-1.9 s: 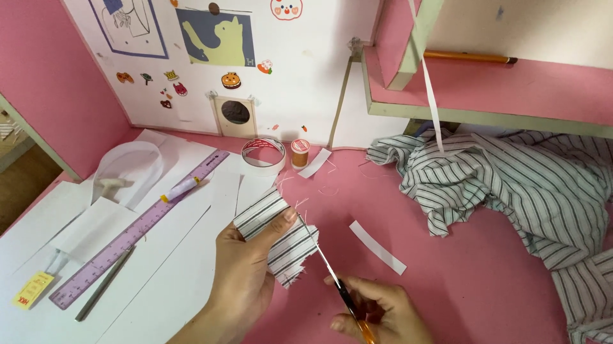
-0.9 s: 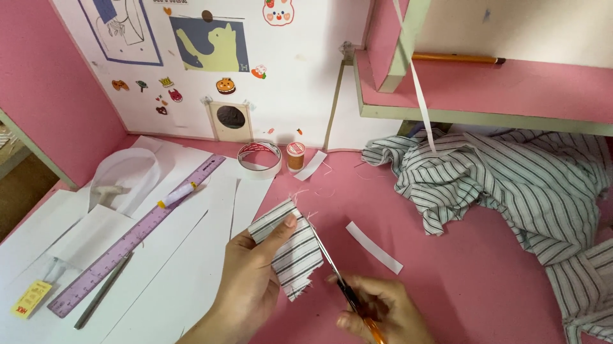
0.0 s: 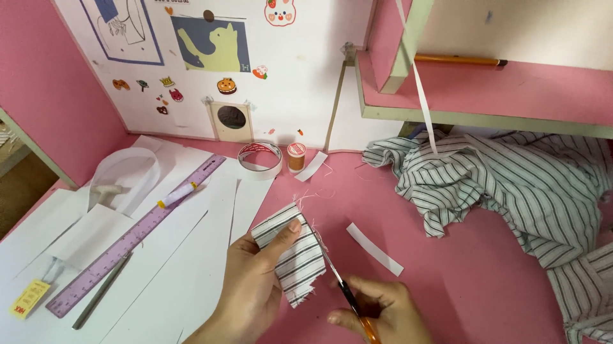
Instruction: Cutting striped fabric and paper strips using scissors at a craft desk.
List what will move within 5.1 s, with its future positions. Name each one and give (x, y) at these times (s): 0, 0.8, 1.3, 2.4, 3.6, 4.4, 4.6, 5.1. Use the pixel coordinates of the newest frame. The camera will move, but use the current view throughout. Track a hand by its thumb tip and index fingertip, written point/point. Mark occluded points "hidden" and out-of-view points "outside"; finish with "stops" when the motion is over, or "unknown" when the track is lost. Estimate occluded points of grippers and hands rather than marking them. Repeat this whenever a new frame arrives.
orange-handled scissors: (342, 285) (342, 280) (342, 280) (341, 277) (348, 271) (354, 267) (353, 270) (377, 246)
small striped fabric piece: (292, 253) (298, 252) (297, 253) (304, 267) (304, 268) (301, 265) (288, 251) (337, 338)
left hand: (297, 225)/(296, 223) (312, 233)/(309, 234) (303, 226)/(303, 233) (310, 239)/(309, 239) (314, 236)/(314, 248) (308, 231)/(311, 243) (296, 221)/(297, 226) outside/(365, 328)
right hand: (326, 317)/(325, 289) (324, 312)/(320, 280) (324, 311)/(324, 271) (322, 304)/(321, 286) (331, 299)/(334, 294) (345, 281)/(338, 286) (343, 288)/(338, 284) (375, 266)/(375, 236)

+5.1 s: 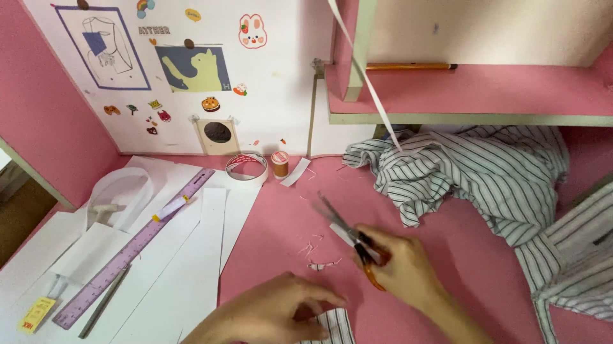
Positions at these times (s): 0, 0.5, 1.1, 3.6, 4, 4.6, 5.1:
orange-handled scissors: (355, 239) (372, 223) (345, 245) hidden (368, 230) stops
small striped fabric piece: (328, 330) (312, 329) stops
long thin white tape strip: (364, 75) (364, 75) (364, 75) outside outside (503, 106) (380, 229)
white tape roll: (246, 170) (246, 170) (246, 170) hidden (244, 191) (233, 198) (217, 207)
left hand: (328, 329)/(346, 312) (337, 264)/(352, 233) (243, 188)/(246, 163) unknown
right hand: (355, 257)/(353, 230) (380, 244)/(374, 228) (345, 263)/(351, 240) outside outside unknown

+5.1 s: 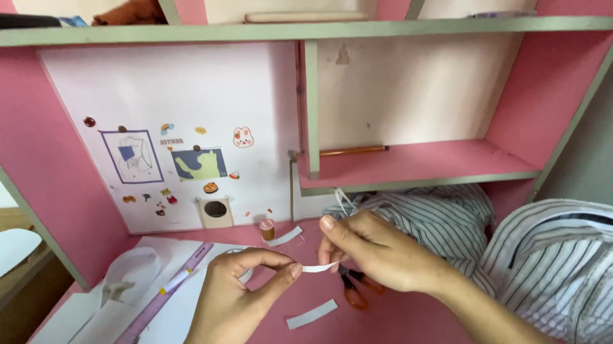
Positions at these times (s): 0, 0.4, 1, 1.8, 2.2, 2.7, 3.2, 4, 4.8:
short white paper strip: (312, 314) (312, 314) (303, 322) (373, 261) (310, 203) (305, 205) (328, 212) (324, 195) (298, 221)
long thin white tape strip: (335, 260) (341, 259) (335, 261) (324, 245) (310, 247) (311, 246) (309, 242) (302, 259) (288, 259)
left hand: (301, 269)/(301, 266) (336, 307)/(334, 312) (277, 251)/(272, 257) (280, 233)/(289, 229) (286, 225)/(288, 220) (294, 212)/(288, 202) (305, 215)/(300, 212) (313, 224)/(311, 227) (300, 222)/(303, 236)
right hand: (321, 222)/(323, 271) (335, 238)/(328, 231) (309, 328)/(303, 317) (363, 251)/(360, 261) (311, 210)/(307, 222) (311, 217)/(316, 221) (323, 202)/(327, 203) (331, 201)/(335, 193) (308, 221)/(292, 214)

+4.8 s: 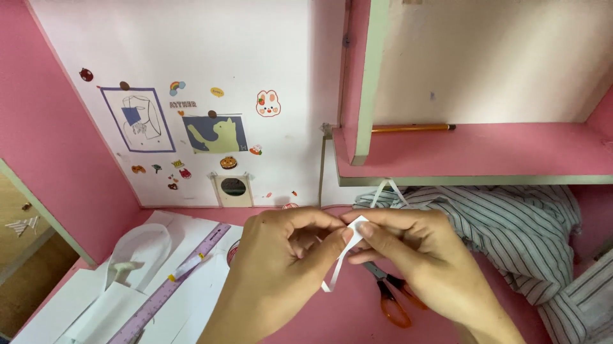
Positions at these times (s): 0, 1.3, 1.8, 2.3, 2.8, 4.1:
short white paper strip: (352, 234) (334, 258) (332, 264) (332, 247) (352, 223) (368, 222)
long thin white tape strip: (330, 282) (337, 278) (338, 278) (342, 279) (337, 274) (351, 265)
left hand: (352, 231)/(354, 252) (339, 235)/(349, 252) (338, 237)/(349, 251) (336, 230)/(343, 243) (350, 224)/(349, 206) (359, 231)/(360, 218)
right hand: (360, 229)/(336, 215) (351, 238)/(337, 258) (351, 243)/(334, 258) (341, 234)/(324, 222) (375, 207)/(354, 205) (391, 198)/(372, 194)

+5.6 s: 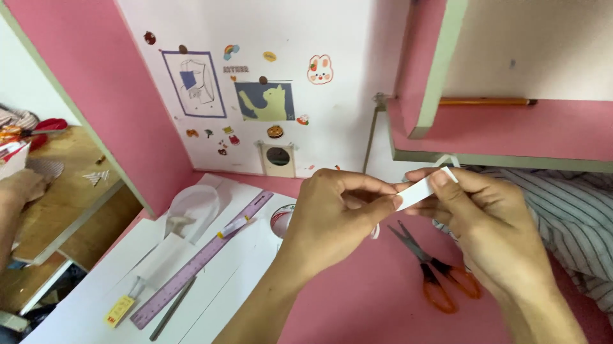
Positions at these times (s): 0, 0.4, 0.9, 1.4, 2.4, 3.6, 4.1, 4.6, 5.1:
short white paper strip: (424, 189) (421, 191) (416, 197) (426, 179) (443, 172) (448, 175) (452, 173) (442, 185) (441, 175)
long thin white tape strip: (376, 230) (376, 236) (377, 233) (378, 228) (396, 198) (403, 199) (406, 207) (405, 185) (397, 179)
left hand: (397, 200)/(402, 204) (393, 204)/(399, 207) (394, 208)/(399, 216) (397, 196)/(387, 155) (403, 193)/(386, 150) (407, 197)/(396, 165) (400, 202)/(401, 179) (399, 202)/(387, 189) (396, 195)/(389, 179)
right hand: (434, 176)/(410, 181) (418, 193)/(411, 177) (412, 194)/(404, 191) (413, 181)/(404, 193) (452, 163)/(439, 161) (456, 164)/(439, 167) (408, 190)/(419, 169) (463, 168)/(444, 157) (478, 174)/(457, 132)

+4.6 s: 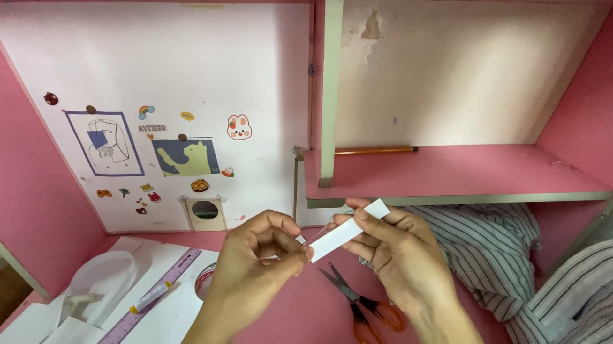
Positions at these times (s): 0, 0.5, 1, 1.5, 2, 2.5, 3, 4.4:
orange-handled scissors: (354, 299) (354, 299) (354, 299) (354, 299) (354, 299) (351, 302) outside (408, 338)
short white paper strip: (347, 230) (344, 221) (331, 220) (308, 231) (170, 220) (178, 292) (191, 273) (221, 280)
long thin white tape strip: (316, 234) (308, 229) (302, 279) (335, 228) (290, 246) (270, 234) (276, 237) (298, 242)
left hand: (312, 251)/(301, 239) (309, 244)/(302, 229) (322, 250)/(325, 247) (314, 254)/(313, 257) (203, 245)/(211, 253) (197, 278)/(205, 264) (213, 263)/(213, 272) (241, 270)/(240, 281)
right hand: (360, 214)/(347, 204) (370, 219)/(352, 183) (343, 221)/(339, 214) (372, 227)/(363, 220) outside/(380, 311) (356, 321)/(366, 318) outside outside/(416, 330)

